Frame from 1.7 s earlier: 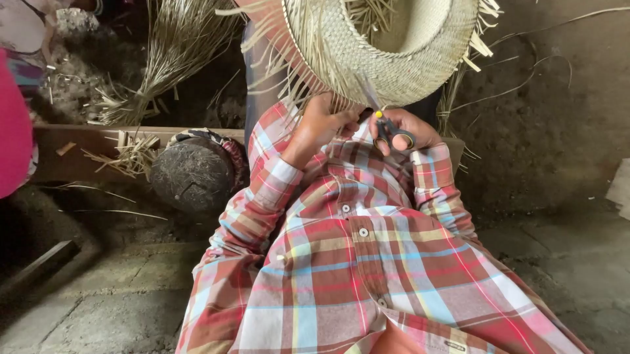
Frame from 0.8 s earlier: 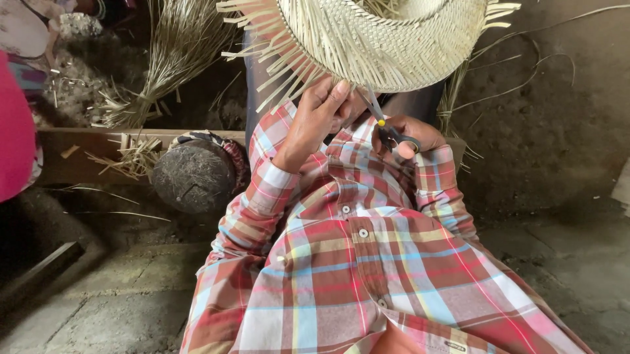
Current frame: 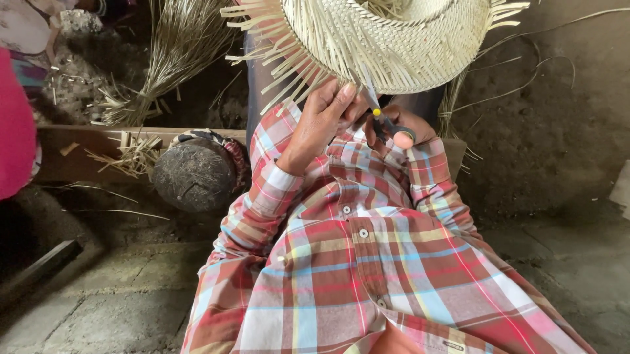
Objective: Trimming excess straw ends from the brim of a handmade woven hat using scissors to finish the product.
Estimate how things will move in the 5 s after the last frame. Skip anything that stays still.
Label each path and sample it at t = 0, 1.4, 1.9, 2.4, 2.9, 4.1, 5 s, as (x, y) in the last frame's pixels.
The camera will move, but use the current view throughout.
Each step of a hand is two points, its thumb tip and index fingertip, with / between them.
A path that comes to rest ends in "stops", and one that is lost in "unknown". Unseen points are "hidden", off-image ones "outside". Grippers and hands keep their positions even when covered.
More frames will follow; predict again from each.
black and yellow scissors: (377, 112) (398, 128) (389, 118) (388, 116) (393, 130) (390, 130) (382, 117)
left hand: (352, 83)/(359, 101) (354, 80)/(360, 99) (358, 82)/(365, 100) (358, 84)/(366, 100) (357, 78)/(367, 95) (356, 78)/(365, 97) (363, 89)/(367, 112)
right hand: (384, 132)/(372, 138) (434, 160)/(389, 154) (413, 154)/(387, 141) (410, 144)/(381, 146) (431, 162)/(389, 146) (421, 160)/(392, 131) (404, 149)/(383, 117)

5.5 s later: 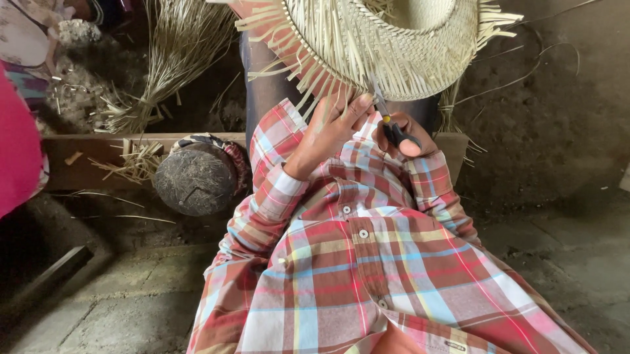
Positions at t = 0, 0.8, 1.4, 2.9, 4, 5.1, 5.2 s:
black and yellow scissors: (387, 119) (387, 120) (388, 134) (384, 122) (382, 123) (379, 124) (382, 130)
left hand: (366, 92)/(367, 116) (372, 95)/(371, 121) (359, 93)/(366, 113) (364, 94)/(370, 119) (363, 99)/(366, 122) (356, 108)/(356, 129) (357, 105)/(361, 126)
right hand: (414, 150)/(385, 143) (415, 154)/(385, 144) (418, 163)/(386, 158) (414, 156)/(381, 128) (409, 155)/(377, 150) (406, 153)/(378, 154) (412, 160)/(382, 160)

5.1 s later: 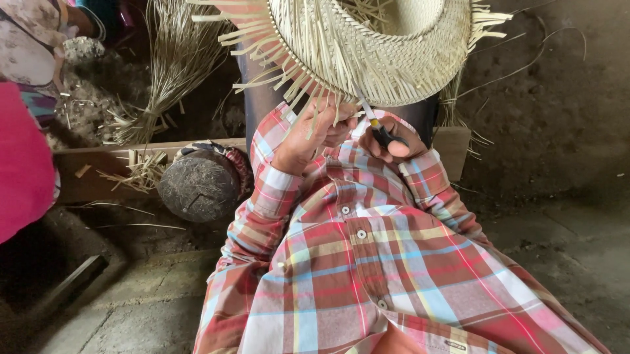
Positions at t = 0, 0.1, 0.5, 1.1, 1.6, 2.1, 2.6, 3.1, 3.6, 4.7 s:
black and yellow scissors: (374, 123) (378, 129) (388, 134) (385, 133) (382, 136) (383, 128) (377, 122) (379, 133) (376, 128) (371, 123)
left hand: (349, 108)/(350, 129) (349, 106)/(355, 127) (350, 100)/(354, 122) (349, 92)/(357, 120) (342, 91)/(356, 122) (349, 90)/(353, 114) (356, 93)/(347, 118) (350, 96)/(350, 117) (354, 99)/(356, 117) (347, 98)/(351, 114)
right hand: (402, 150)/(375, 153) (409, 157)/(380, 159) (421, 167)/(383, 163) (416, 159)/(381, 160) (415, 158)/(380, 162) (412, 158)/(377, 158) (402, 156)/(376, 148) (404, 165)/(375, 160) (402, 161)/(367, 156) (384, 156)/(373, 151)

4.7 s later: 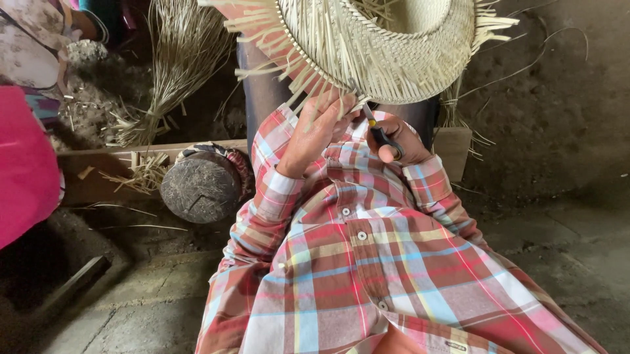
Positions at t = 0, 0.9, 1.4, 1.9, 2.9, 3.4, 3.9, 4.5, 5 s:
woven straw hat: (379, 38) (381, 36) (383, 38) (383, 41) (367, 26) (376, 24) (370, 30) (369, 36) (374, 35)
black and yellow scissors: (372, 123) (371, 131) (367, 132) (361, 127) hidden hidden hidden (488, 102) (489, 77)
left hand: (347, 97)/(352, 114) (357, 100)/(361, 120) (358, 99)/(355, 122) (349, 100)/(340, 121) (335, 87)/(342, 108) (342, 104)/(341, 119) (331, 96)/(329, 110) (332, 98)/(327, 103) (253, 131)/(248, 129)
right hand: (385, 156)/(373, 150) (391, 166)/(363, 159) (395, 161)/(364, 164) (377, 164)/(361, 158) unknown

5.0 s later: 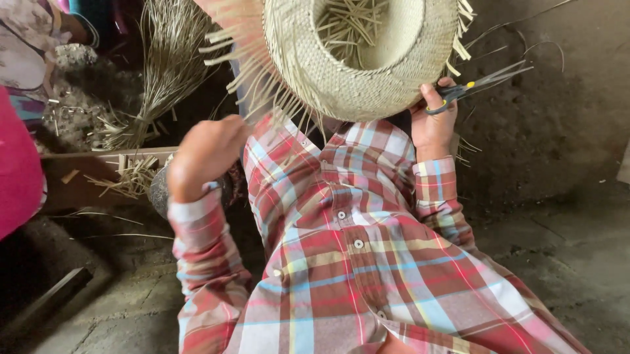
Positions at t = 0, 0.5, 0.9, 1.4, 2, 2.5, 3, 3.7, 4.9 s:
black and yellow scissors: (471, 86) (457, 90) (479, 62) (493, 20) (367, 125) (362, 124) (356, 125) (353, 127) (358, 128)
left hand: (243, 136)/(238, 134) (347, 24)/outside (315, 102)/(309, 106) (326, 88)/(331, 99) (320, 88)/(322, 99) (324, 86)/(325, 100) (316, 84)/(319, 96) (328, 92)/(331, 105) (335, 94)/(338, 107)
right hand: (424, 84)/(442, 83) (414, 97)/(431, 92) (433, 69)/(448, 64) (440, 37)/(458, 24) (357, 169)/(363, 158) (352, 164)/(358, 139) (351, 163)/(355, 135) (357, 164)/(351, 144) (374, 164)/(358, 156)

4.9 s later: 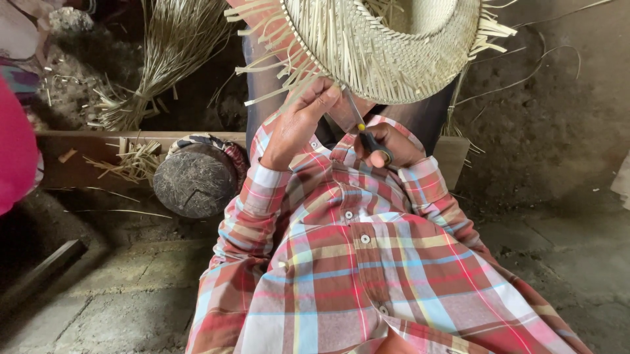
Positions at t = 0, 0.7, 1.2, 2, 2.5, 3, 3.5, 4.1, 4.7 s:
woven straw hat: (382, 38) (384, 38) (385, 37) (385, 42) (385, 42) (386, 42) (383, 41) (367, 35) (361, 35)
black and yellow scissors: (361, 127) (367, 129) (365, 124) (367, 131) (366, 130) (362, 125) (374, 139) (516, 88) (486, 91)
left hand: (341, 92)/(343, 106) (349, 97)/(347, 110) (348, 97)/(345, 111) (347, 105)/(343, 117) (347, 106)/(343, 119) (351, 108)/(350, 119) (345, 107)/(343, 120) (292, 74)/(301, 86) (305, 13)/outside
right hand: (375, 165)/(359, 154) (389, 166)/(362, 155) (386, 158)/(361, 152) (386, 166)/(362, 158) (391, 165)/(360, 156) (387, 158)/(356, 151) (389, 183)/(365, 166) (509, 89)/(488, 85) (472, 94)/(457, 90)

